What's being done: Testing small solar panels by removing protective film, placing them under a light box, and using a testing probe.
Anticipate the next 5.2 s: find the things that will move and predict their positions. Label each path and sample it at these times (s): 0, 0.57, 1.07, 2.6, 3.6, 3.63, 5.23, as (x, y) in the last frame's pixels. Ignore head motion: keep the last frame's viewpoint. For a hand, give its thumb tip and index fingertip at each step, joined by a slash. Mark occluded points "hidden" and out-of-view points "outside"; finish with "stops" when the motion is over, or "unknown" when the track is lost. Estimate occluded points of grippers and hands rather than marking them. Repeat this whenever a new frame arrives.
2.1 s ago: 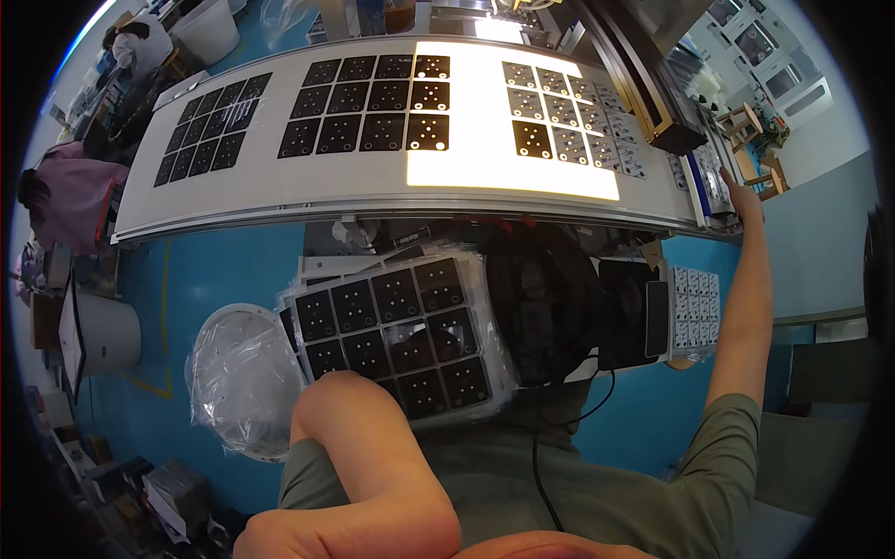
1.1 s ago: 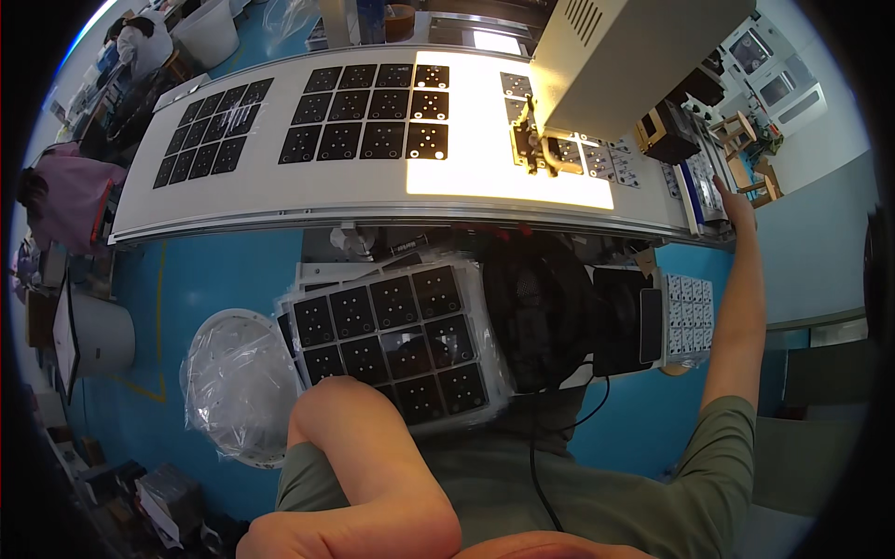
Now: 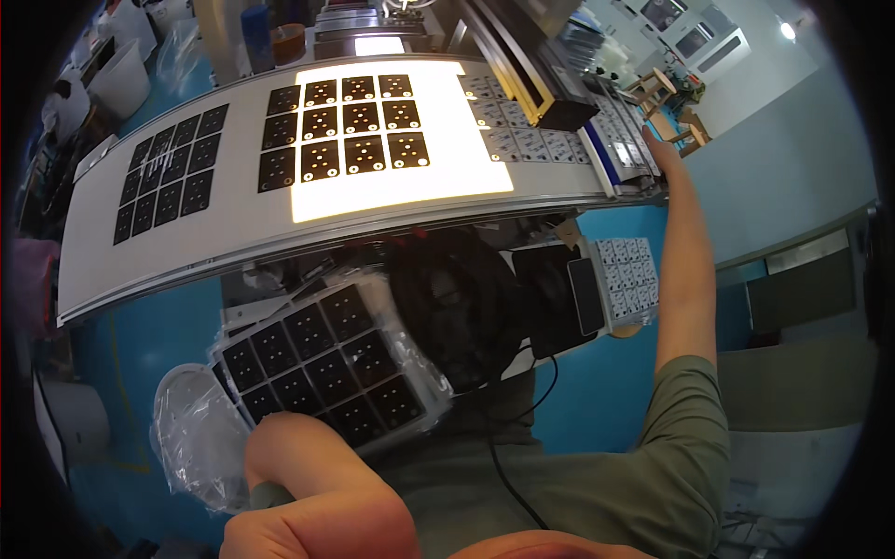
sheet of white patterned panels: (618, 136) (618, 136) (631, 126) (618, 268) (626, 277) stops
right hand: (642, 127)/(658, 148) (643, 149)/(665, 162) (665, 134)/(671, 140) (659, 279)/(663, 282) (449, 407)/(446, 395) (449, 409)/(446, 395) (428, 439)/(426, 384)

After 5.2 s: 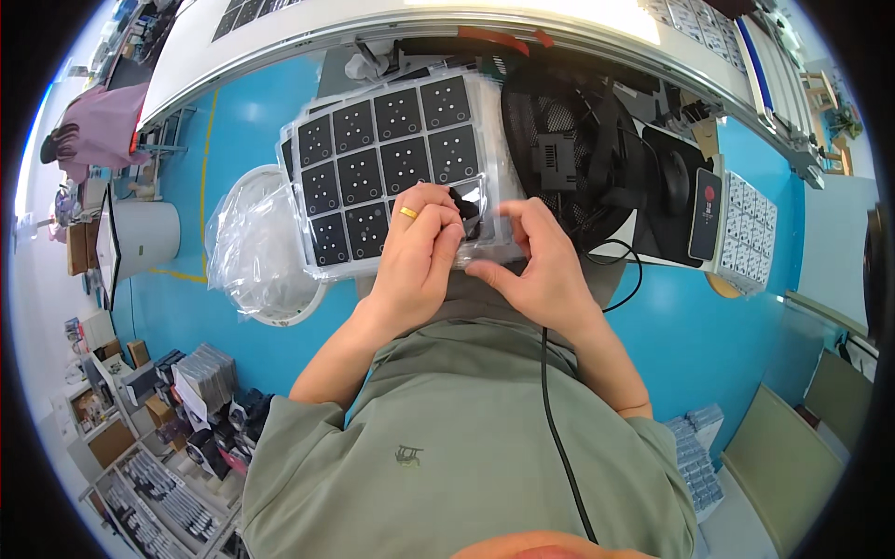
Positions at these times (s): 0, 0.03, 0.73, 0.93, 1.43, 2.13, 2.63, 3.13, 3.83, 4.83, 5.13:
clear sheet of twelve black panels: (387, 170) (386, 171) (391, 176) (391, 176) (382, 184) (384, 188) (355, 201) (331, 222) (111, 99) (201, 35) (196, 33)
clear protective film: (387, 170) (386, 171) (386, 176) (373, 173) (236, 192) (268, 242) (243, 252) (243, 252) (243, 252) hidden hidden
left hand: (458, 228)/(456, 226) (461, 230)/(458, 228) (447, 202)/(435, 197) (326, 114)/(319, 120) (167, 206)/(175, 210) (281, 250)/(281, 250) (312, 288)/(341, 291) (251, 263)/(269, 238) unknown
right hand: (482, 271)/(507, 203) (483, 271)/(504, 212) (503, 242)/(506, 259) (503, 241)/(508, 259) (502, 240)/(510, 259) (510, 234)/(489, 211) (505, 234)/(478, 216) (493, 272)/(471, 242) (492, 245)/(476, 229) unknown

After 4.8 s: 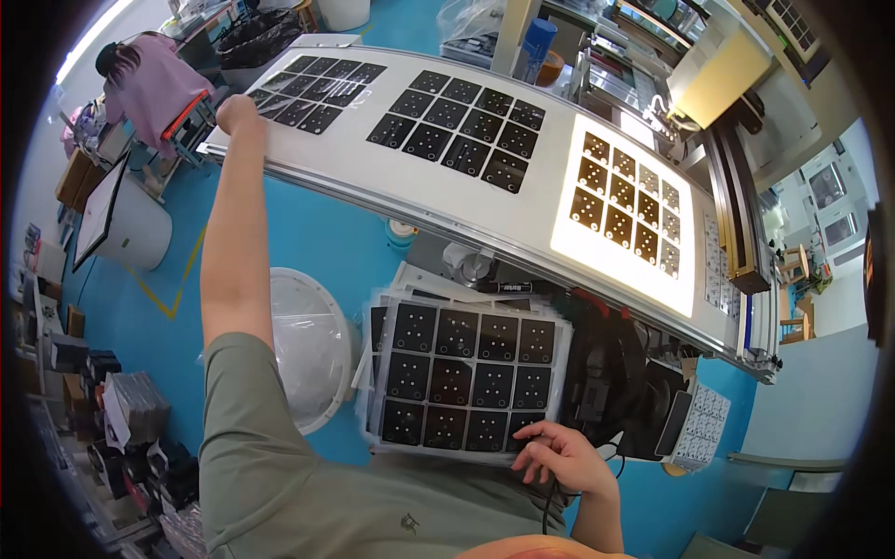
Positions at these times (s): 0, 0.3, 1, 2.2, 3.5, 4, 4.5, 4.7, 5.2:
clear sheet of twelve black panels: (310, 92) (317, 94) (368, 89) stops
left hand: (239, 99)/(241, 95) (291, 126)/(252, 113) (303, 127)/(260, 119) unknown

